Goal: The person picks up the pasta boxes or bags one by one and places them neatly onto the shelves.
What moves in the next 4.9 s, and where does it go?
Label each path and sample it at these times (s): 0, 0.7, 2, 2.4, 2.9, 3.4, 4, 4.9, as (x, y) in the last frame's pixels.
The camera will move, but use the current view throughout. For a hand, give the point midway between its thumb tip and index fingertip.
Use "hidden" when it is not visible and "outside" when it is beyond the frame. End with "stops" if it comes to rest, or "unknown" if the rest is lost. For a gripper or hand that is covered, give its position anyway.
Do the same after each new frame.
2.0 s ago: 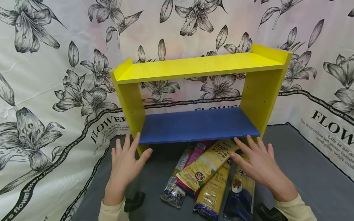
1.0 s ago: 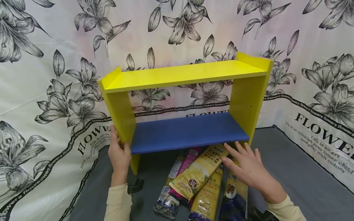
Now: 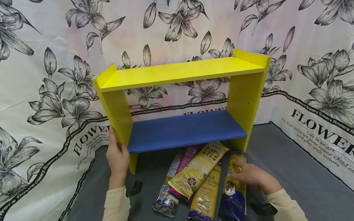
blue and clear Ankara spaghetti bag: (235, 187) (234, 187) (238, 179) (248, 149) (245, 96) (193, 70) (164, 74) (158, 75)
right hand: (232, 166) (230, 177) (241, 172) (253, 138) (249, 88) (195, 56) (170, 57) (162, 77)

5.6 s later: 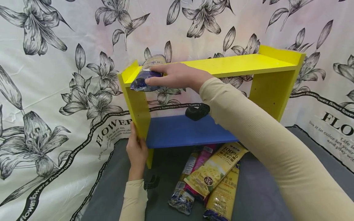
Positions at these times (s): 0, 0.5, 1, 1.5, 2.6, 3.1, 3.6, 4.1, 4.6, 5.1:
blue and clear Ankara spaghetti bag: (150, 72) (140, 73) stops
pale yellow 100% pasta bag: (216, 169) (216, 169) (216, 169) (216, 169) (216, 169) (215, 169) (216, 168) (222, 168) (231, 172) (242, 186)
right hand: (152, 75) (139, 76) (139, 74) (164, 78) (243, 152) (227, 159) (217, 156) (221, 160) (231, 164) (245, 187)

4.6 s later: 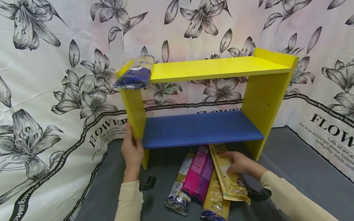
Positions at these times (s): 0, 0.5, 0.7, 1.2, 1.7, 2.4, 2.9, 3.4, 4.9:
pale yellow 100% pasta bag: (227, 171) (239, 185) (240, 189) (235, 194) (228, 179) (237, 102) (217, 61) (193, 67) (186, 72)
right hand: (226, 164) (240, 186) (245, 194) (243, 200) (232, 180) (241, 107) (220, 57) (196, 57) (188, 71)

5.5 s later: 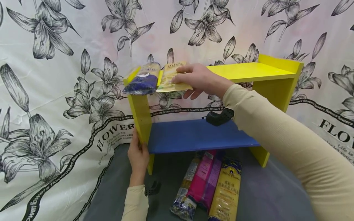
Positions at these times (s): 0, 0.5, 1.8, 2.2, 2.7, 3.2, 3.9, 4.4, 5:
gold spaghetti bag with navy ends: (227, 192) (227, 192) (227, 192) (227, 192) (227, 192) (232, 190) (236, 189) (237, 190) (242, 192)
right hand: (177, 75) (179, 75) (200, 80) (232, 122) (237, 180) (224, 181) (226, 183) (231, 184) (237, 186)

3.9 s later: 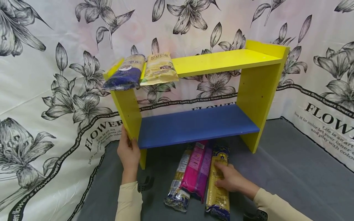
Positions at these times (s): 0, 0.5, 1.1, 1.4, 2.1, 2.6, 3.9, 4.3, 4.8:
gold spaghetti bag with navy ends: (219, 182) (223, 181) (226, 183) (228, 186) (220, 182) (226, 154) (202, 53) (196, 65) (196, 65)
right hand: (217, 172) (222, 173) (227, 175) (229, 178) (221, 179) (229, 146) (203, 40) (201, 46) (199, 51)

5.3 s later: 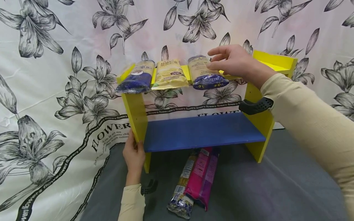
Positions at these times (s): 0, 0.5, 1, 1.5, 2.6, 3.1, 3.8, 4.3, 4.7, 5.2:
pink pasta bag: (202, 176) (202, 176) (202, 176) (202, 176) (202, 176) (202, 176) (203, 177) (203, 177) (206, 177) (219, 177)
right hand: (209, 60) (209, 71) (204, 73) (206, 72) (247, 111) (224, 158) (198, 161) (197, 161) (203, 167) (218, 167)

